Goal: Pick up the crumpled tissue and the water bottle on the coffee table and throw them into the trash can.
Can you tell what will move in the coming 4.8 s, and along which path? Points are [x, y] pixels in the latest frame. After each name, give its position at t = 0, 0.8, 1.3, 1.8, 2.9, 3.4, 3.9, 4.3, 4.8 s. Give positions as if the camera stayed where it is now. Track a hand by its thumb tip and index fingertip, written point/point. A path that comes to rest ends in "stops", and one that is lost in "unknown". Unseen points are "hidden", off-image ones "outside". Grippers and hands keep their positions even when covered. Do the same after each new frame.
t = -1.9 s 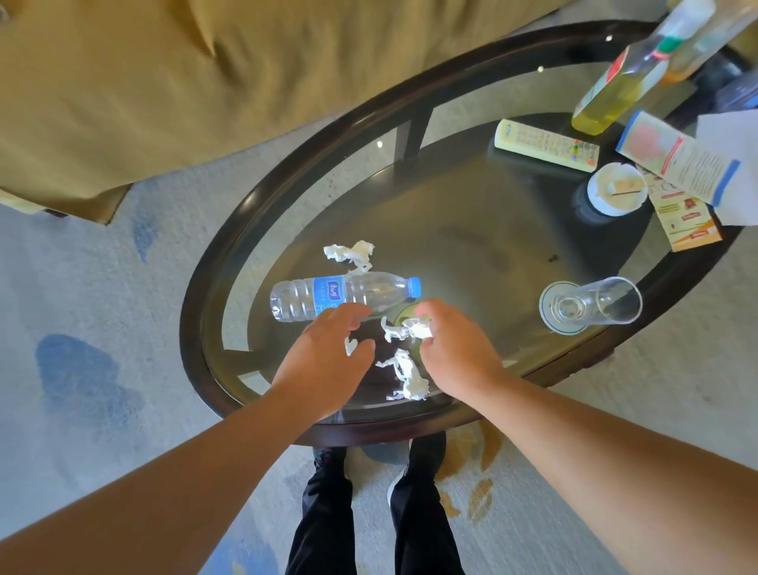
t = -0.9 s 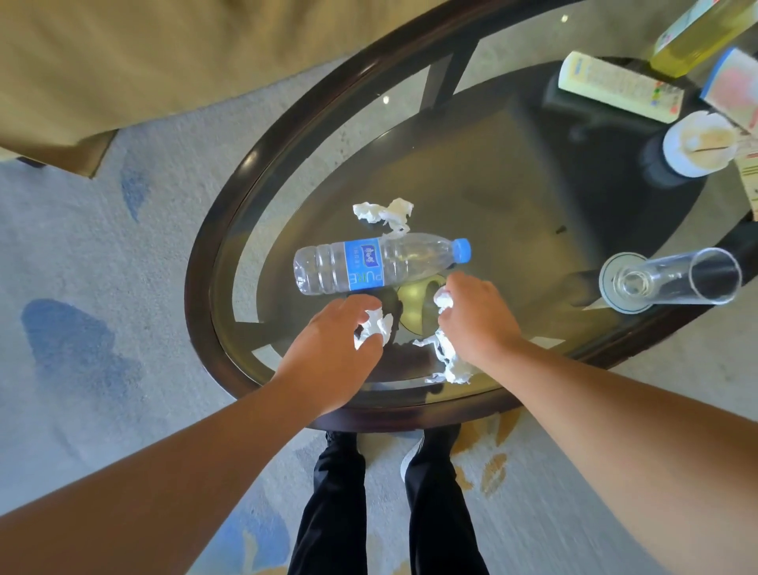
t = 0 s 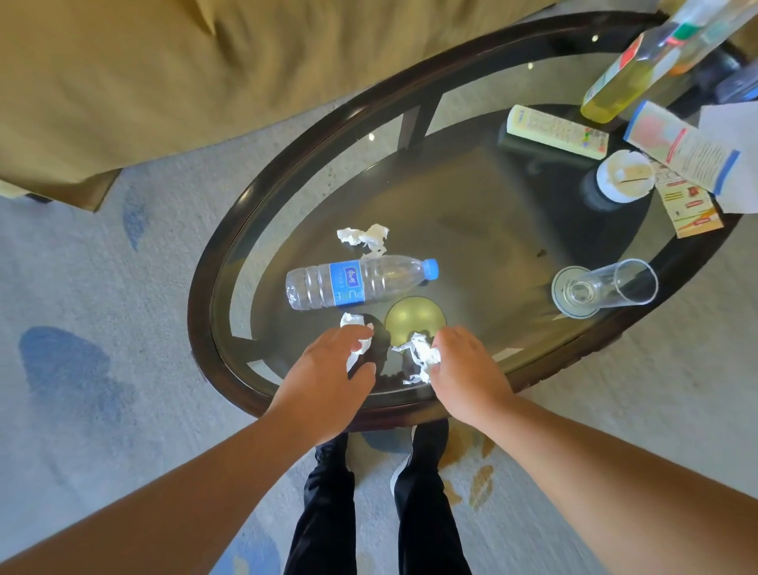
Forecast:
crumpled white tissue: [420, 356] [414, 363] [438, 342] [441, 316] [461, 267] [490, 244] [478, 219] [462, 229] [463, 236]
left hand: [370, 355]/[371, 325] [368, 362]/[372, 336] [357, 355]/[356, 327] [365, 350]/[366, 312] [460, 288]/[475, 270] [424, 258]/[425, 217] [357, 217]/[358, 197] [369, 236]/[364, 221] [361, 224]/[363, 218]
right hand: [439, 357]/[434, 347] [425, 356]/[420, 349] [451, 327]/[444, 332] [455, 318]/[441, 317] [450, 271]/[446, 238] [516, 245]/[494, 233] [489, 214]/[469, 200] [464, 224]/[449, 213] [463, 231]/[452, 216]

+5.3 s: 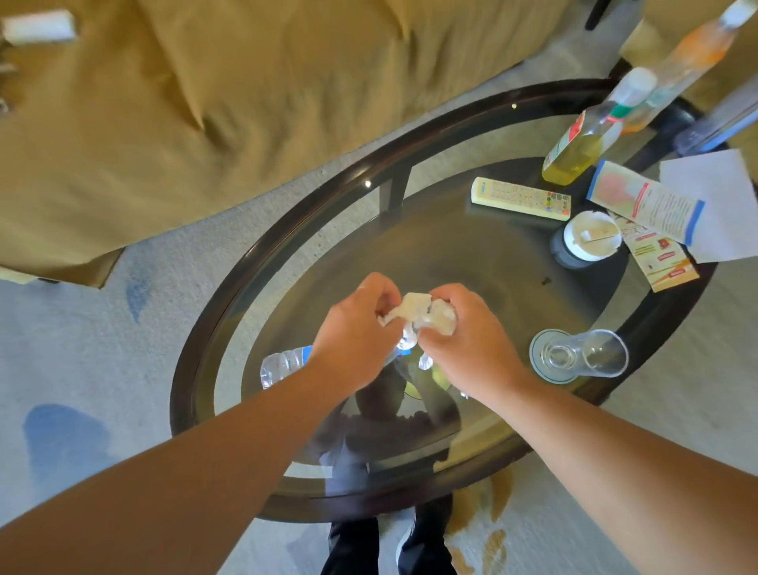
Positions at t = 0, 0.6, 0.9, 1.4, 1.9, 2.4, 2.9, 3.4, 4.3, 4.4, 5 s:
crumpled white tissue: [439, 318] [462, 360] [471, 359] [446, 352] [434, 343] [476, 300] outside hidden hidden hidden hidden
clear water bottle with blue cap: [303, 360] [303, 360] [303, 360] [345, 359] [342, 358] [356, 303] [559, 113] hidden hidden hidden hidden
left hand: [399, 317]/[397, 304] [407, 377]/[455, 369] [367, 370]/[373, 342] [356, 379]/[341, 331] [352, 374]/[335, 334] [372, 334]/[336, 283] [627, 245]/[487, 104] unknown
right hand: [425, 331]/[423, 302] [434, 372]/[424, 348] [463, 366]/[441, 341] [442, 359]/[423, 337] [431, 351]/[415, 331] [472, 312]/[450, 298] outside unknown

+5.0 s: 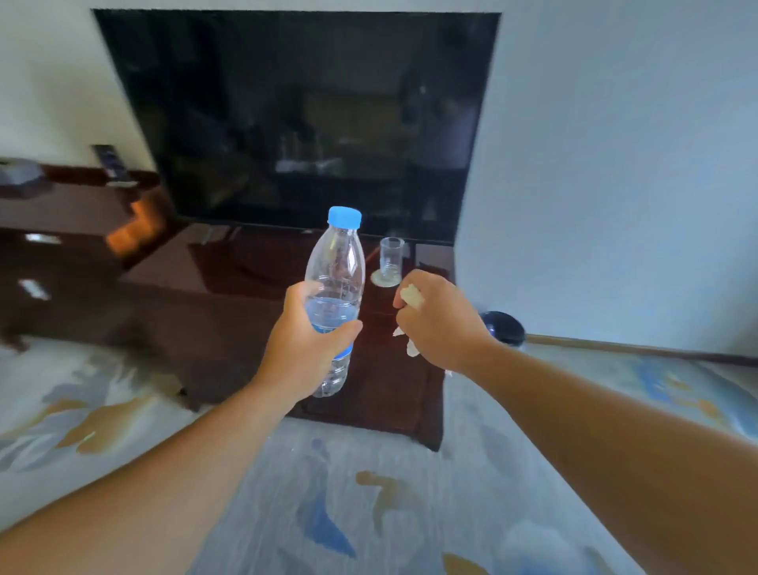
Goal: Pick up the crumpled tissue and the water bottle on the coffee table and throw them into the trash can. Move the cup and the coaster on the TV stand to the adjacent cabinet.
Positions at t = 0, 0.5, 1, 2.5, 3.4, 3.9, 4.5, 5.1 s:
crumpled white tissue: [412, 296] [548, 290] [637, 255] [584, 214] [529, 290] [510, 328] [514, 338] [514, 338]
clear water bottle with blue cap: [333, 302] [464, 285] [547, 253] [546, 224] [504, 285] [488, 328] [495, 332] [495, 332]
left hand: [358, 319]/[327, 283] [488, 293]/[471, 259] [588, 253]/[565, 226] [577, 207]/[563, 197] [526, 269]/[514, 263] [505, 316]/[493, 308] [520, 279]/[506, 274] [549, 208]/[537, 201]
right hand: [407, 309]/[395, 303] [543, 292]/[533, 285] [643, 257]/[634, 249] [592, 205]/[588, 202] [540, 276]/[532, 272] [514, 317]/[513, 311] [529, 274]/[526, 273] [563, 200]/[558, 199]

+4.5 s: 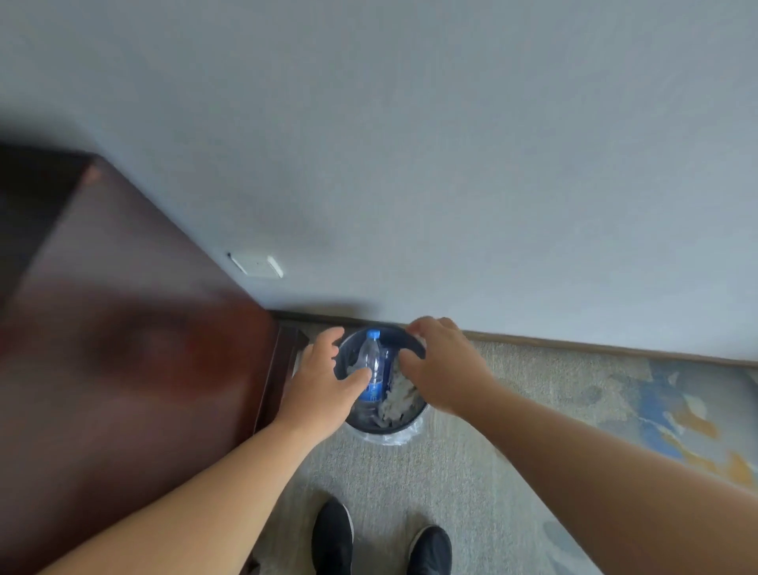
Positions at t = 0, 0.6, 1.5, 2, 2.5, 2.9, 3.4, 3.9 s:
left hand: [370, 367]/[344, 326] [232, 386]/[174, 200] unknown

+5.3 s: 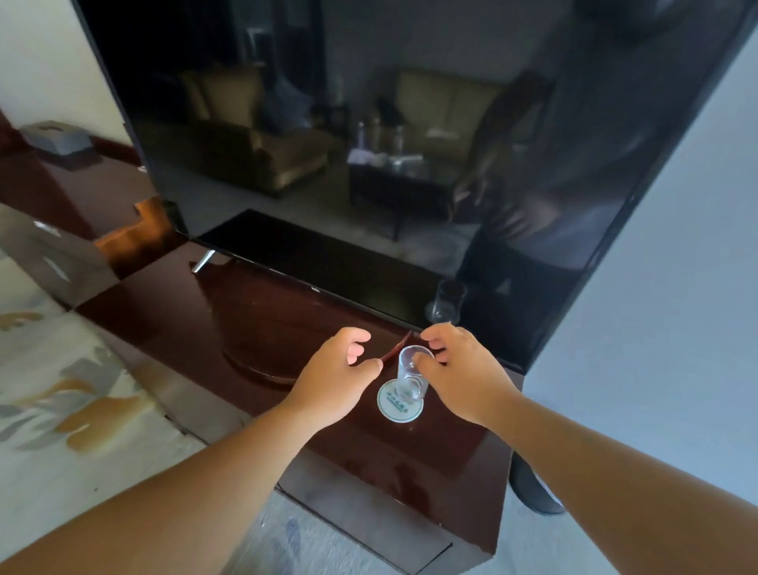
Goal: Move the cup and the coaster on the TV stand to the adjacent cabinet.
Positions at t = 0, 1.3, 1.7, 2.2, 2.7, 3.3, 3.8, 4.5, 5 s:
clear drinking glass: [413, 372] [415, 371] [416, 370] [430, 372] [453, 374] [466, 383] [468, 381] [401, 309] [194, 269]
round white coaster with green logo: [400, 401] [400, 401] [400, 401] [400, 401] [402, 401] [402, 404] [404, 404] [347, 329] [123, 290]
left hand: [377, 358]/[371, 331] [392, 380]/[394, 361] [390, 385]/[390, 366] [393, 388]/[396, 368] [405, 393]/[408, 373] [409, 393]/[403, 376] [399, 375]/[402, 379] [343, 305]/[345, 309] [109, 261]/[112, 267]
right hand: [417, 349]/[420, 331] [402, 389]/[434, 356] [396, 387]/[416, 359] [409, 387]/[428, 365] [430, 386]/[452, 361] [442, 395]/[465, 368] [444, 395]/[467, 365] [381, 329]/[397, 295] [165, 293]/[190, 248]

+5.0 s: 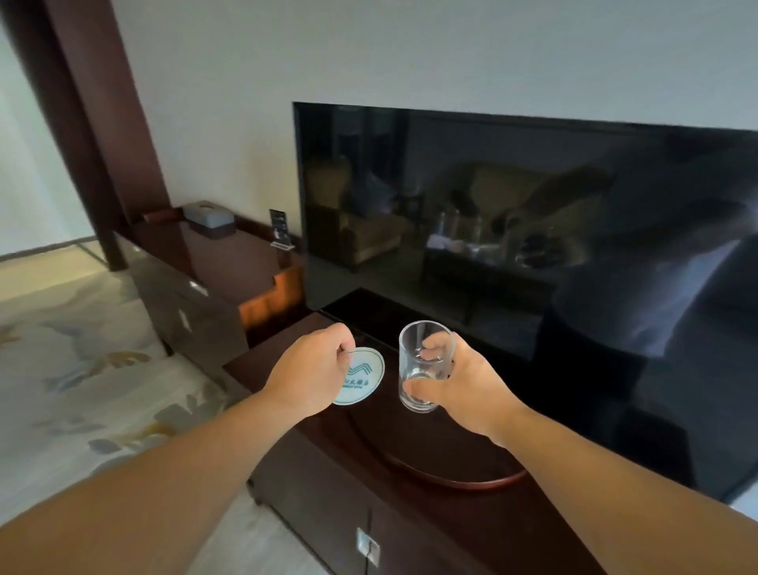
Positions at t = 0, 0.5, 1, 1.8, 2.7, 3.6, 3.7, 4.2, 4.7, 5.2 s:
clear drinking glass: [424, 365] [205, 348] [154, 286] [75, 246] [134, 208] [188, 217] [196, 219] [211, 228] [211, 235] [212, 236]
round white coaster with green logo: [355, 376] [126, 361] [85, 304] [19, 257] [103, 214] [165, 211] [174, 212] [198, 221] [206, 225] [207, 216]
left hand: [346, 347]/[349, 353] [112, 336]/[120, 339] [69, 284]/[73, 289] [13, 244]/[17, 247] [100, 206]/[102, 208] [168, 205]/[168, 207] [177, 206]/[177, 208] [201, 216]/[200, 217] [210, 221]/[209, 222] [212, 211]/[211, 213]
right hand: [404, 386]/[418, 344] [187, 370]/[193, 335] [135, 302]/[152, 276] [54, 256]/[75, 238] [122, 213]/[131, 203] [178, 220]/[194, 216] [185, 222]/[202, 218] [201, 232]/[216, 228] [199, 240]/[215, 235] [220, 235]/[232, 228]

